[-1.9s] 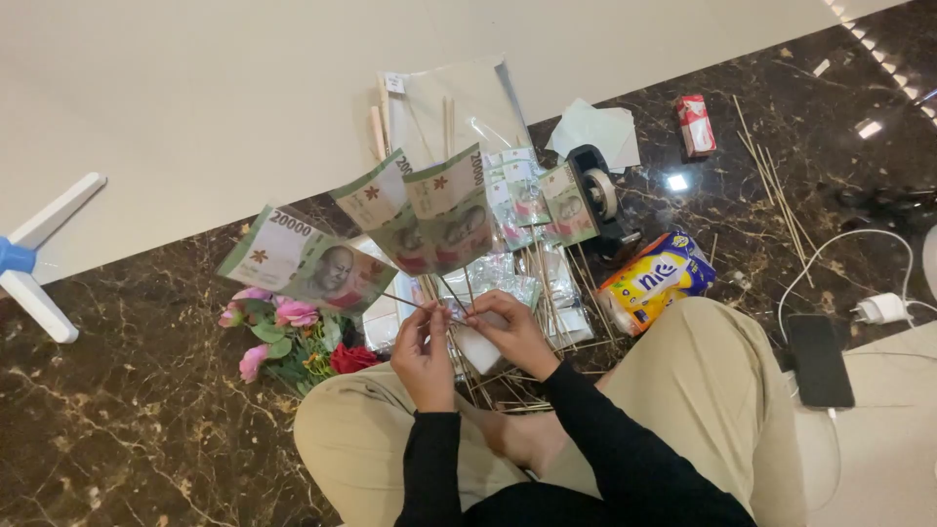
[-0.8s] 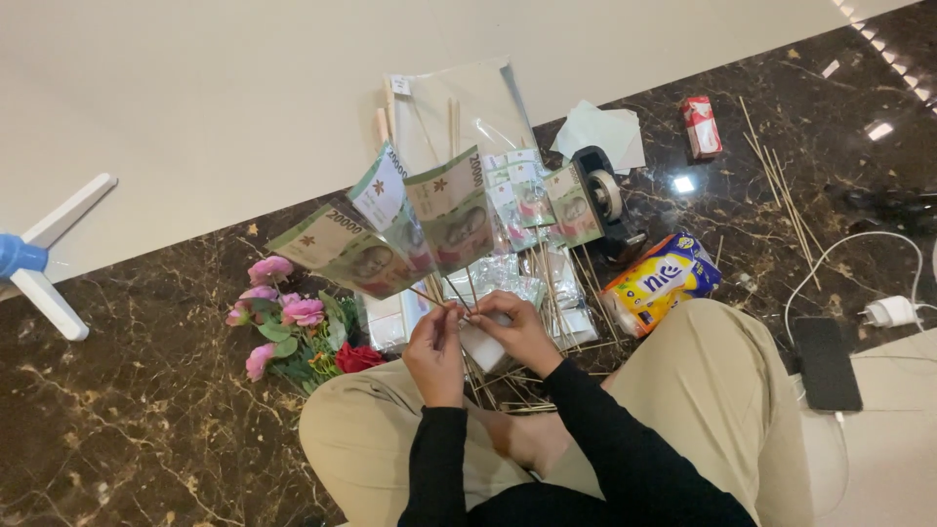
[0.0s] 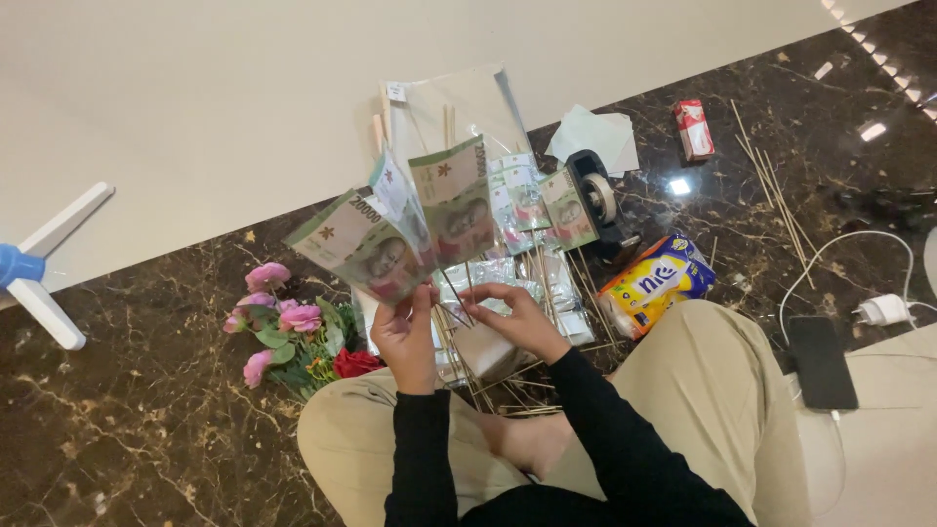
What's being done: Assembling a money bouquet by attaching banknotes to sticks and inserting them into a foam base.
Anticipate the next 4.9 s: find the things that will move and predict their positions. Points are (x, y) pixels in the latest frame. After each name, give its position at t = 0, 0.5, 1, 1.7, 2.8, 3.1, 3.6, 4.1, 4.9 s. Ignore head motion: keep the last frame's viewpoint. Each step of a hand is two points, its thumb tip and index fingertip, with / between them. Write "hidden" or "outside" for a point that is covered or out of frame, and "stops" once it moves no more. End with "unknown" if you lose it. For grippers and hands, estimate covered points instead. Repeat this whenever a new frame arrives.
green banknote on a stick: (359, 249) (348, 253) (363, 239) (363, 237) (388, 256) (395, 255) (397, 254) stops
green banknote on a stick: (400, 202) (404, 210) (413, 204) (413, 203) (436, 219) (440, 220) (444, 222) stops
green banknote on a stick: (454, 202) (468, 221) (475, 220) (473, 219) (496, 238) (501, 238) stops
left hand: (424, 291)/(415, 281) (412, 294)/(403, 285) (425, 286)/(431, 286) (422, 288)/(424, 284) (447, 303)/(426, 284) (442, 297)/(435, 289) (442, 294)/(437, 291) (449, 296)/(441, 288) (438, 297)/(436, 289)
right hand: (466, 311)/(462, 302) (450, 302)/(449, 294) (455, 299)/(454, 294) (455, 299)/(454, 296) (461, 302)/(462, 285) (467, 293)/(467, 274) (468, 289)/(467, 272) (472, 286)/(474, 263) (474, 291)/(477, 267)

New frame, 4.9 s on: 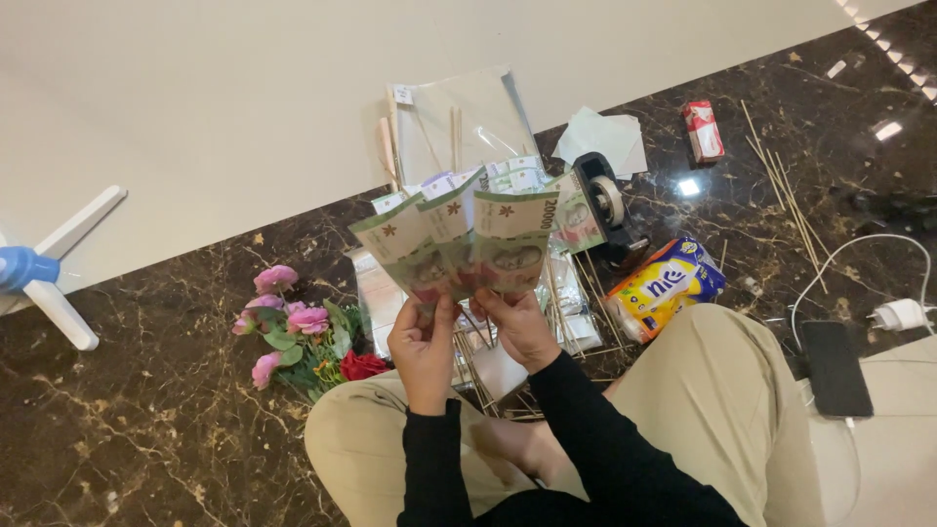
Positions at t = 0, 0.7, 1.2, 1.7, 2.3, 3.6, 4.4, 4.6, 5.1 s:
green banknote on a stick: (454, 228) (463, 228) (463, 230) (464, 240) (472, 239) (468, 250) (473, 244) (466, 232) (467, 226)
green banknote on a stick: (511, 243) (520, 243) (519, 246) (518, 251) (527, 253) (526, 255) (526, 251) stops
left hand: (444, 303)/(442, 295) (459, 297)/(447, 289) (460, 294)/(449, 292) (457, 295)/(445, 295) (450, 301)/(440, 300) (452, 294)/(428, 298) (454, 296)/(434, 297) stops

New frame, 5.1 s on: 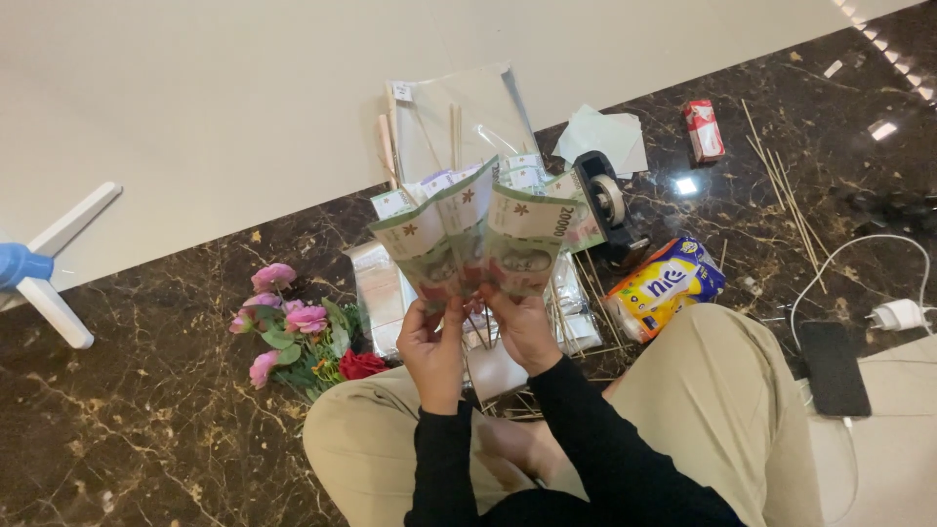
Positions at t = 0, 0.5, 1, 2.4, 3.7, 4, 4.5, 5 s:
green banknote on a stick: (420, 252) (426, 247) (453, 201) (460, 190) (366, 228) (356, 235) (391, 212) (400, 210)
green banknote on a stick: (467, 222) (472, 215) (495, 179) (500, 177) (480, 182) (481, 182) (474, 184) (470, 188)
green banknote on a stick: (524, 243) (530, 238) (546, 193) (551, 187) (538, 198) (539, 197) (533, 202) (530, 206)
white foam block: (496, 369) (496, 369) (503, 346) (499, 349) stops
left hand: (457, 299)/(451, 297) (467, 307)/(442, 285) (521, 373)/(489, 316) (490, 320)/(490, 314) (468, 315)/(465, 311) (468, 315)/(464, 312) (474, 316)/(471, 316) (475, 317)/(474, 318)
right hand: (486, 292)/(489, 274) (489, 287)/(492, 272) (493, 291)/(498, 268) (495, 314)/(494, 319) stops

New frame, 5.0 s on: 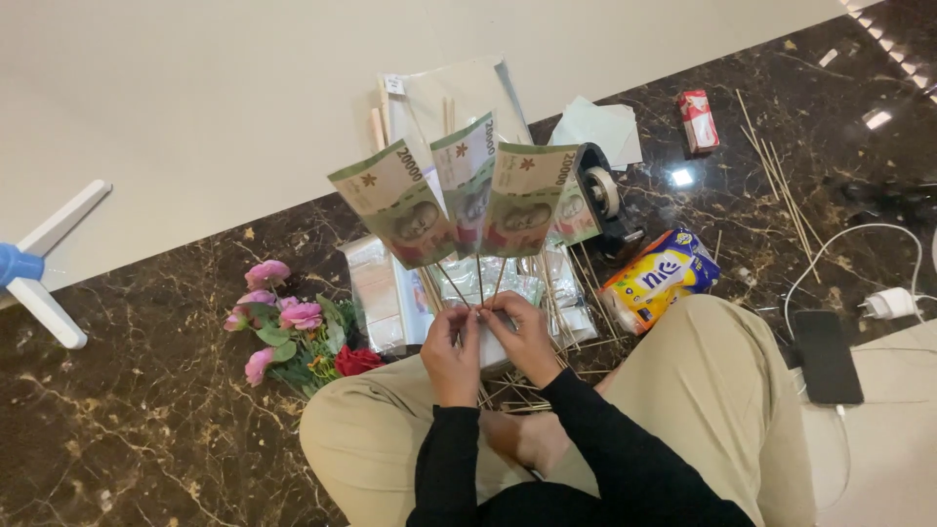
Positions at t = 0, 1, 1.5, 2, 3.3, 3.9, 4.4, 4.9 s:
green banknote on a stick: (394, 206) (412, 215) (422, 212) (409, 208) (414, 219) (420, 217) stops
green banknote on a stick: (464, 183) (465, 181) (471, 181) (468, 182) (467, 192) (473, 198) (476, 203) (470, 210)
green banknote on a stick: (524, 201) (522, 204) (527, 199) (523, 202) (526, 210) (532, 218) (534, 219) (526, 225)
left hand: (471, 313)/(470, 313) (471, 312)/(474, 315) (476, 313)/(477, 307) (472, 310)/(473, 310) (485, 307)/(482, 301) (478, 317)/(477, 312) (480, 318)/(474, 307) (450, 201)/(363, 138)

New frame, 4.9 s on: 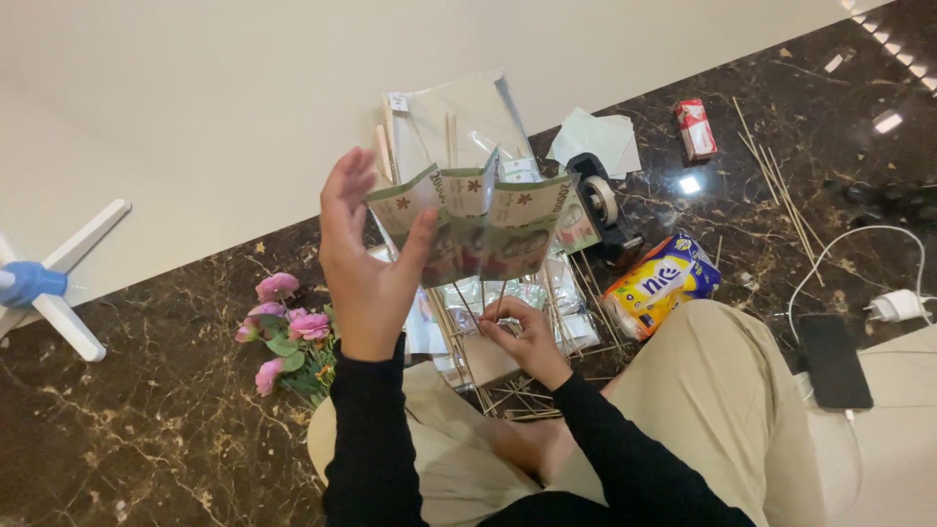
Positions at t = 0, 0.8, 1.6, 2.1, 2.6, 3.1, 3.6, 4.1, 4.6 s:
green banknote on a stick: (414, 227) (418, 204) (420, 207) (417, 203) (411, 201) (405, 208) (410, 214) (415, 206) (424, 209)
green banknote on a stick: (467, 217) (468, 211) (469, 208) (469, 205) (463, 191) (457, 196) (463, 201) (465, 194) (473, 196)
green banknote on a stick: (523, 230) (514, 225) (518, 207) (518, 206) (515, 204) (508, 210) (514, 213) (517, 206) (525, 207)
left hand: (439, 207)/(353, 149) (432, 178)/(424, 163) (457, 188)/(432, 181) (463, 208)/(431, 171) (469, 243)/(455, 224) (454, 252)/(442, 235) (462, 265)/(433, 229) (473, 312)/(466, 304) (476, 311)/(473, 309)
right hand: (477, 326)/(483, 324) (481, 167)/(481, 156) (493, 170)/(496, 143) (496, 161)/(499, 149) (549, 164)/(558, 87) (493, 286)/(495, 263) (481, 312)/(481, 299) (478, 311)/(479, 307) (485, 310)/(484, 314)

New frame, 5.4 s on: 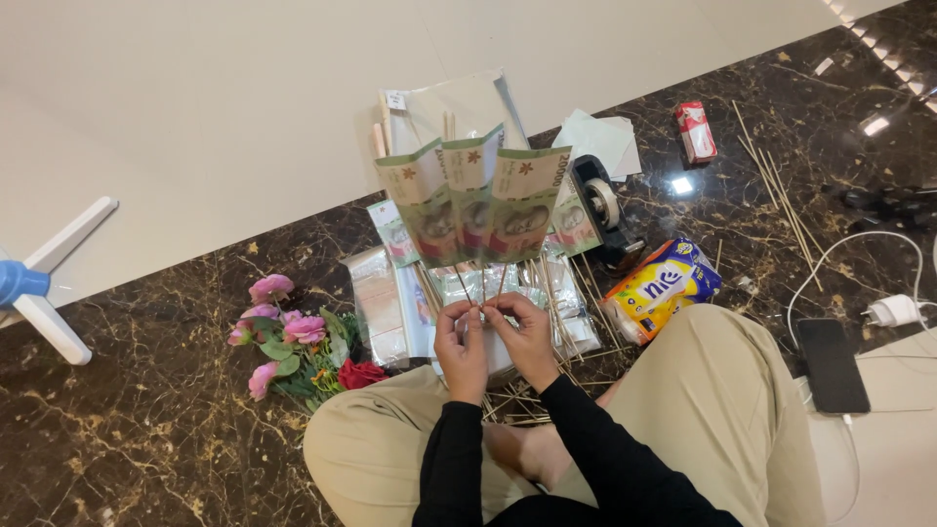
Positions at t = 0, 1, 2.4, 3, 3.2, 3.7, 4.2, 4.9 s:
green banknote on a stick: (420, 205) (422, 214) (431, 202) (426, 216) (430, 214) (219, 202) hidden hidden
green banknote on a stick: (471, 195) (471, 202) (493, 195) (491, 210) (493, 208) (499, 215) (516, 203) (506, 222)
green banknote on a stick: (526, 205) (519, 200) (632, 122) (438, 204) (388, 225) (404, 237) hidden hidden
left hand: (474, 307)/(475, 307) (489, 316)/(488, 313) (482, 314)/(485, 311) (481, 316)/(482, 310) (480, 316)/(483, 311) (405, 315)/(408, 306) (436, 330)/(444, 318) (494, 361)/(463, 316)
right hand: (488, 307)/(487, 311) (494, 306)/(493, 304) (562, 281)/(553, 272) (493, 325)/(495, 313) (492, 326)/(488, 321) (489, 322)/(487, 322) (536, 295)/(522, 289) (490, 325)/(490, 314)

